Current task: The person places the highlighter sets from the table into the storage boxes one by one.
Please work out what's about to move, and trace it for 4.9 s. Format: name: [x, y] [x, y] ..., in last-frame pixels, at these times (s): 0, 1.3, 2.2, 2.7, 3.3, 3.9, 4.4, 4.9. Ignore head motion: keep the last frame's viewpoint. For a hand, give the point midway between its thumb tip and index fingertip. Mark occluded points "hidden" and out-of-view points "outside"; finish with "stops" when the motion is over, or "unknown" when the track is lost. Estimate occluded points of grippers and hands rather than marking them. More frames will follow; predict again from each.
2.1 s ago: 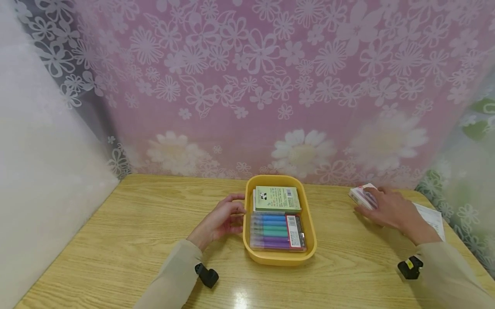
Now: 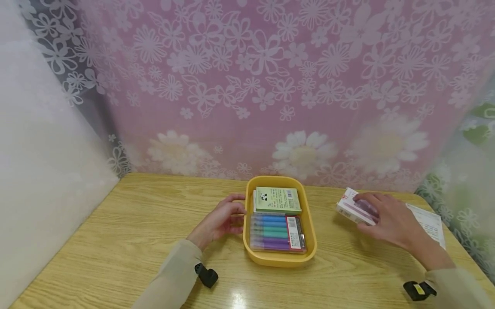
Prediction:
white and purple highlighter box: [359, 209] [329, 214] [301, 225] [288, 227] [281, 230] stops
right hand: [360, 211] [330, 219] [303, 231] [290, 233] [282, 234] [281, 239] [284, 232] [300, 219]

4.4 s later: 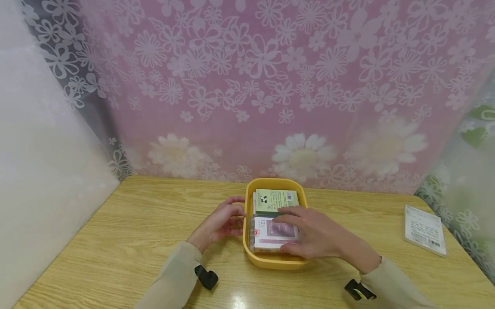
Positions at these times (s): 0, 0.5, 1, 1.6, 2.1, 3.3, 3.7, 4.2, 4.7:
white highlighter pack with printed label: [425, 230] [425, 230] [425, 230] [425, 230] [425, 230] [423, 227] [414, 226] [407, 224] [402, 229]
right hand: [283, 234] [300, 221] [317, 213] [357, 213] [390, 217] [417, 232] [414, 232] [409, 231] [409, 237]

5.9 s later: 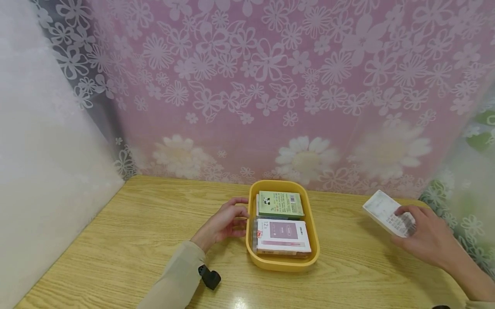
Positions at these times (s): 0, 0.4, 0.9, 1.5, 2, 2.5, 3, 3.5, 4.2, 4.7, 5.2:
white highlighter pack with printed label: [390, 215] [383, 211] [373, 209] [358, 205] [345, 202] [332, 201] [324, 200] [310, 199] [294, 198] [283, 199] [279, 199]
right hand: [397, 225] [390, 222] [381, 221] [366, 217] [354, 212] [345, 211] [337, 210] [323, 208] [307, 206] [296, 206] [293, 207]

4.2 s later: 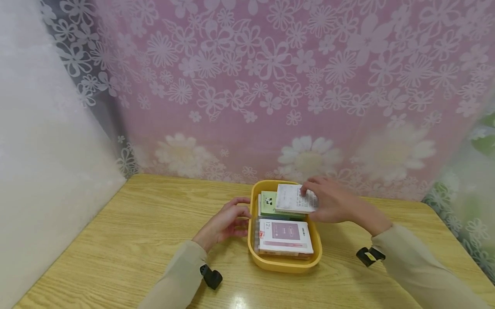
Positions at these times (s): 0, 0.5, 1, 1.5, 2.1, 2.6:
white highlighter pack with printed label: [297, 198] [286, 198] [282, 199] [280, 201] [281, 200] hidden
right hand: [310, 207] [298, 206] [295, 207] stops

